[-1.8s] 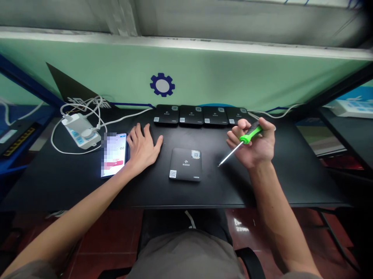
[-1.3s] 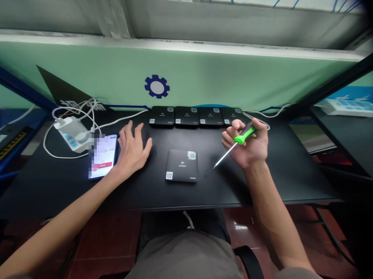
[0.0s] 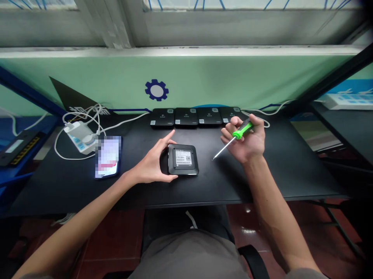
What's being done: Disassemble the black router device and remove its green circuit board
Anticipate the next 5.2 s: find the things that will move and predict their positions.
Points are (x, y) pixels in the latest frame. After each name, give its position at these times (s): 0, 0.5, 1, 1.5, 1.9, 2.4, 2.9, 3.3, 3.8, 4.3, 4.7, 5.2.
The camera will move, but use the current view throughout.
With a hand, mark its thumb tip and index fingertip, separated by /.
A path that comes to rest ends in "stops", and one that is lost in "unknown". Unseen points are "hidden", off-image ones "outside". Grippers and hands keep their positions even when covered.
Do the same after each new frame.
green and black screwdriver: (237, 136) (233, 134) (227, 136) (210, 149) (200, 143) stops
left hand: (177, 175)/(174, 130) (179, 173)/(184, 130) (179, 180)/(186, 138) (181, 178)/(189, 146) (182, 179)/(188, 154) stops
right hand: (251, 111)/(242, 123) (246, 112)/(237, 123) (236, 117)/(227, 122) (207, 140)/(214, 148) (198, 134)/(205, 142) (193, 136)/(199, 141) (193, 140)/(201, 137) (195, 142)/(199, 137) (198, 147)/(198, 138) (192, 145)/(201, 138) (198, 142)/(194, 140) (191, 141)/(198, 134)

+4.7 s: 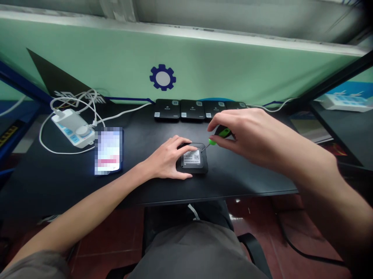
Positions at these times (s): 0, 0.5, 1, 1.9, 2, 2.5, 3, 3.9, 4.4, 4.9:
right hand: (216, 137)/(211, 135) (207, 136)/(214, 129) (217, 140)/(212, 132) (211, 141)/(204, 131) (212, 141)/(205, 132) (213, 128)/(207, 120) (215, 129)/(212, 131) (212, 129)/(211, 129) (214, 133)/(209, 130) (215, 132)/(212, 130)

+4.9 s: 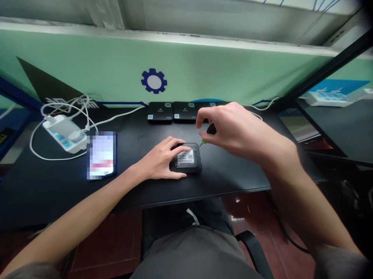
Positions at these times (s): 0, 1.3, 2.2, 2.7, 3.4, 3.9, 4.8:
right hand: (205, 130)/(202, 129) (204, 131)/(205, 122) (202, 129)/(199, 113) (203, 133)/(195, 113) (204, 127)/(210, 134) (204, 131)/(200, 130) (205, 125)/(204, 127)

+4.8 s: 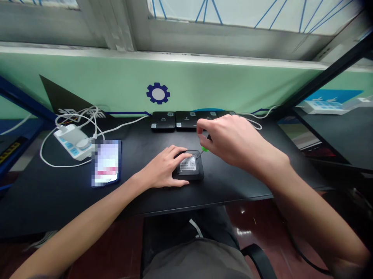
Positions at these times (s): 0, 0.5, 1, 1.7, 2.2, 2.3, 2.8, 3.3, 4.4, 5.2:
left hand: (188, 183)/(193, 156) (189, 183)/(193, 153) (190, 183)/(193, 151) (188, 182)/(191, 148) stops
right hand: (205, 133)/(205, 135) (205, 133)/(209, 137) (205, 134)/(205, 136) (205, 133)/(204, 130) (203, 137)/(187, 115) (203, 138)/(187, 115) (199, 138)/(198, 118) (203, 141)/(190, 121) (201, 141)/(197, 130) (204, 136)/(203, 130)

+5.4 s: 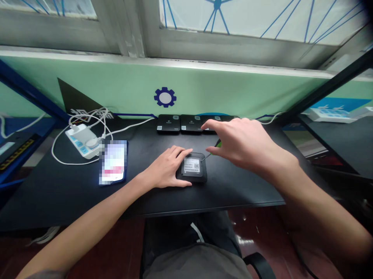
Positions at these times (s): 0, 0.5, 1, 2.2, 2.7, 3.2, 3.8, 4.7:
right hand: (209, 146)/(206, 128) (210, 148)/(205, 136) (209, 141)/(206, 133) (207, 139)/(208, 134) (209, 148)/(199, 131) (210, 142)/(206, 134) (210, 143)/(205, 131) (209, 141)/(203, 130)

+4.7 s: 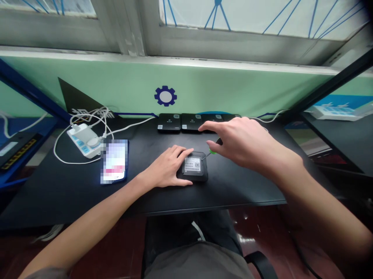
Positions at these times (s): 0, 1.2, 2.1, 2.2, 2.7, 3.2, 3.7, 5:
left hand: (193, 184)/(197, 150) (193, 184)/(196, 151) (193, 184)/(196, 150) (193, 184)/(195, 150) (194, 182)/(196, 150) (185, 157)/(186, 150) (186, 159)/(185, 150) (188, 162)/(186, 148)
right hand: (210, 140)/(204, 129) (208, 142)/(200, 129) (209, 146)/(199, 127) (210, 146)/(198, 127) (211, 146)/(199, 118) (206, 140)/(204, 126) stops

